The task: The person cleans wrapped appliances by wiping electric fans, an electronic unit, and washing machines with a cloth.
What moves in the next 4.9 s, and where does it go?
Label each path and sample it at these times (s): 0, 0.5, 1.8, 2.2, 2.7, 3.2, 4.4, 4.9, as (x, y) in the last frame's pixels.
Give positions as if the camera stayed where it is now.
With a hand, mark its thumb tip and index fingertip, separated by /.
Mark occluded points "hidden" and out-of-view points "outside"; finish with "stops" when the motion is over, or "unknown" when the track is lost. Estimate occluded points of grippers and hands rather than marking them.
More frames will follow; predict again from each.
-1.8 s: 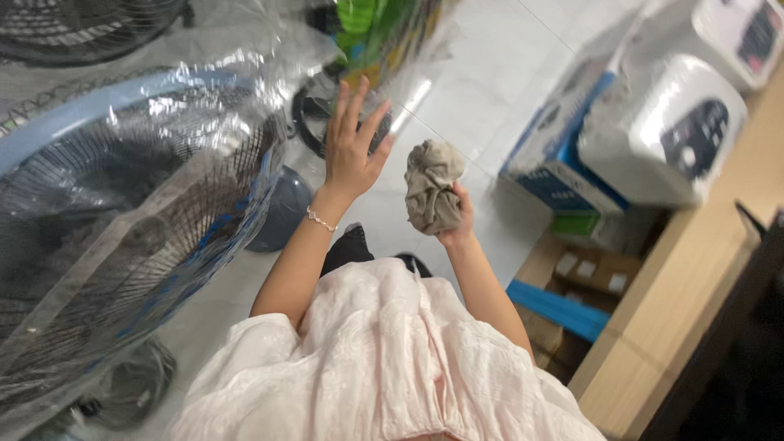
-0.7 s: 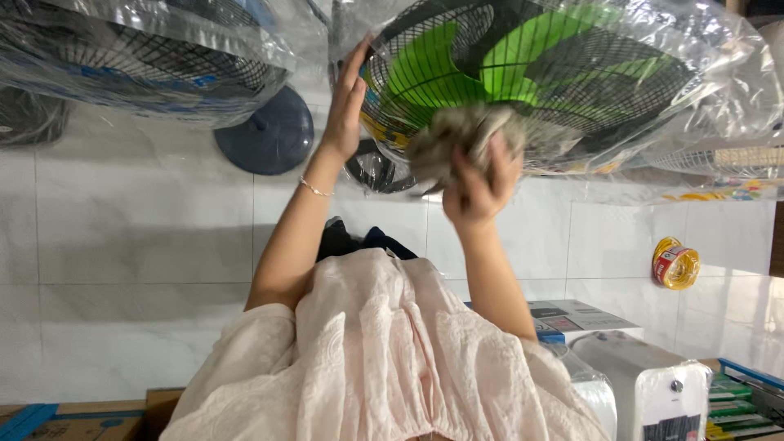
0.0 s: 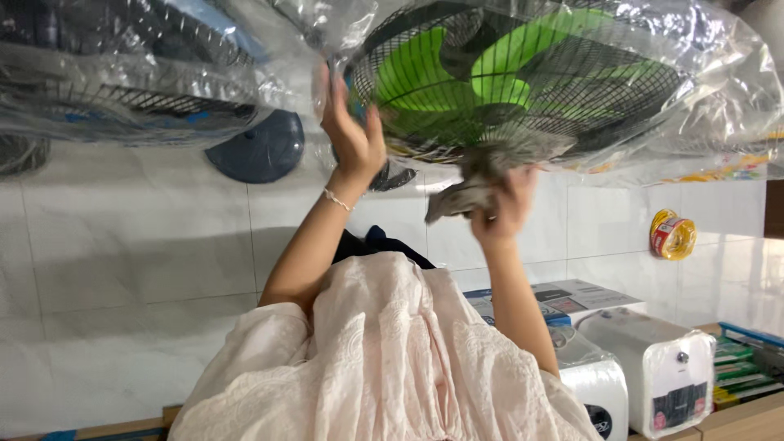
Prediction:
crumpled grey-beige cloth: (480, 186) (462, 154) (563, 133) (503, 156) (656, 178) (564, 176) (540, 203) (686, 227)
left hand: (371, 105)/(336, 74) (432, 112)/(441, 82) (489, 132)/(503, 103) (490, 124)/(503, 91) (564, 191)/(594, 168) (607, 124)/(629, 91) (609, 132)/(632, 107) (744, 207)/(761, 192)
right hand: (485, 196)/(489, 182) (457, 175)/(454, 165) (538, 157)/(573, 131) (479, 184)/(492, 167) (635, 197)/(676, 178) (557, 184)/(570, 158) (552, 192)/(548, 185) (717, 240)/(702, 215)

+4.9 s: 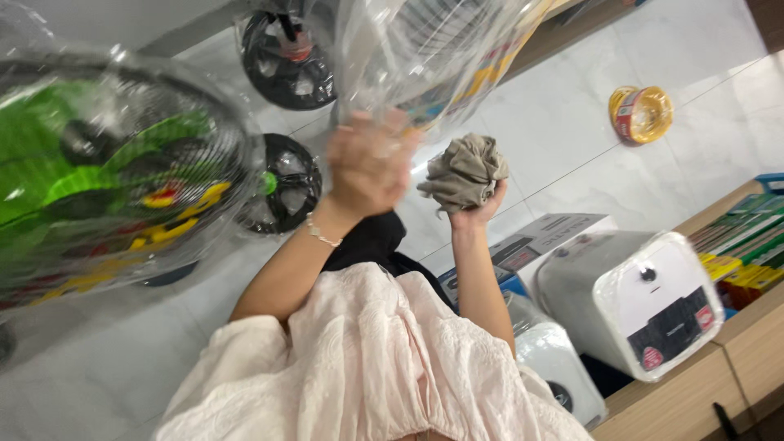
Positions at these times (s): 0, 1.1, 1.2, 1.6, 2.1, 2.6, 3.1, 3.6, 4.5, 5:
crumpled grey-beige cloth: (466, 174) outside outside (504, 72) outside outside (519, 37) outside outside (543, 49)
left hand: (405, 165)/(410, 139) outside (422, 1)/outside (424, 31)/(410, 5) (478, 14)/outside outside outside outside (536, 15)/outside (554, 27)/outside
right hand: (504, 174)/(478, 151) (480, 39)/outside (449, 36)/(439, 6) (514, 93)/(504, 76) (526, 16)/outside outside (526, 59)/(520, 34) outside (537, 16)/outside (550, 64)/(540, 53)

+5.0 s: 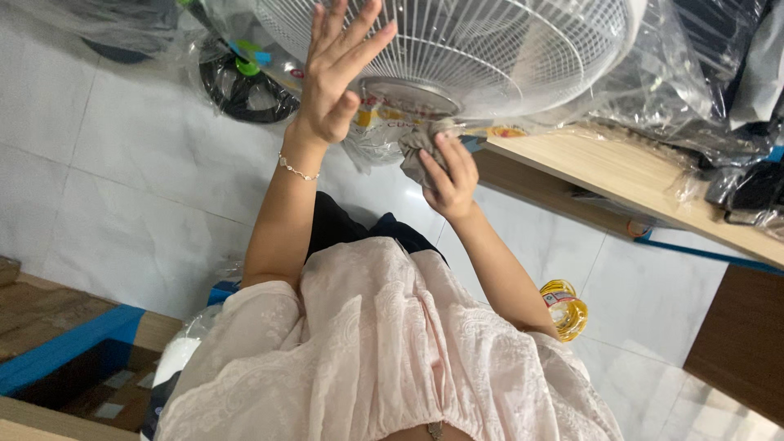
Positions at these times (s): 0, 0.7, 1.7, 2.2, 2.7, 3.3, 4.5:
crumpled grey-beige cloth: (429, 149) (400, 151) (373, 104) (386, 118) (461, 116) (458, 178) outside
left hand: (349, 97)/(395, 27) (266, 89)/(356, 48) (201, 28)/outside (283, 52)/outside (378, 159)/(406, 122) (470, 187)/(496, 170) (654, 58)/outside
right hand: (429, 169)/(419, 148) (410, 168)/(406, 149) (364, 108)/(371, 96) (374, 132)/(374, 110) (432, 130)/(477, 127) (474, 174)/(465, 165) outside

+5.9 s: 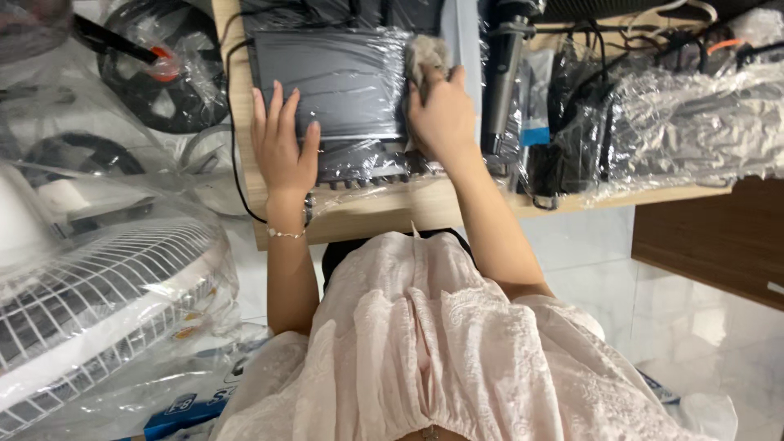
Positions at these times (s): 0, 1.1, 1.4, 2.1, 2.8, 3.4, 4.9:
crumpled grey-beige cloth: (425, 76) (639, 188) (728, 215) (745, 117) (731, 95) outside (673, 116)
left hand: (315, 122)/(294, 92) (525, 185)/(526, 149) (637, 197)/(643, 167) (687, 131)/(677, 92) (680, 120)/(668, 86) (740, 137)/(721, 106) (649, 154)/(651, 128)
right hand: (413, 87)/(424, 62) (651, 191)/(659, 168) (745, 213)/(772, 194) (736, 135)/(752, 112) (725, 122)/(724, 104) outside (657, 133)/(654, 120)

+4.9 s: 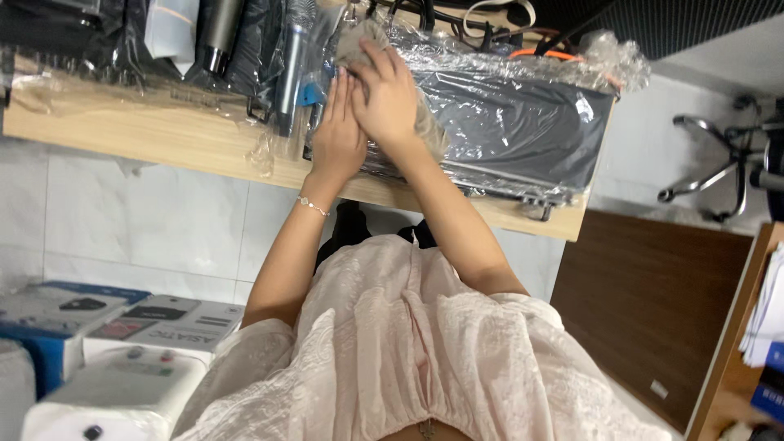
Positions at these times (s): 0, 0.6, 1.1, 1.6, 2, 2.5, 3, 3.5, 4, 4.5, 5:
crumpled grey-beige cloth: (377, 71) (528, 138) (408, 130) (555, 190) (408, 134) (569, 199) (602, 335) outside outside outside outside
left hand: (363, 116)/(355, 80) (366, 117)/(355, 82) (354, 114)/(355, 85) (360, 122)/(356, 95) (384, 180)/(391, 135) (413, 182)/(414, 136) (559, 304)/(579, 294) outside outside outside outside
right hand: (359, 87)/(352, 67) (524, 142)/(527, 124) (400, 168)/(399, 149) (538, 194)/(556, 181) (402, 167)/(397, 145) (542, 219)/(561, 201) (595, 337)/(618, 333) outside outside outside outside

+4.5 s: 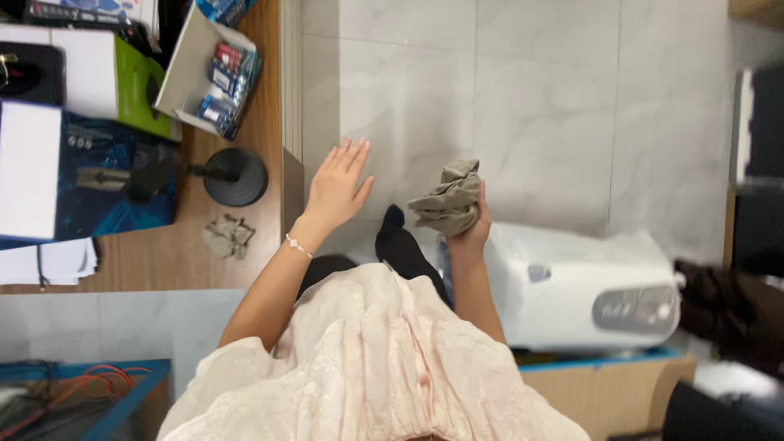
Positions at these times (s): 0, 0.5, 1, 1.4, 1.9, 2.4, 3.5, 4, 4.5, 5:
crumpled grey-beige cloth: (448, 198) outside outside outside outside outside outside outside outside outside
left hand: (369, 177)/(368, 142) outside outside outside outside outside outside outside outside outside
right hand: (486, 186)/(468, 172) outside outside outside outside outside outside outside outside outside

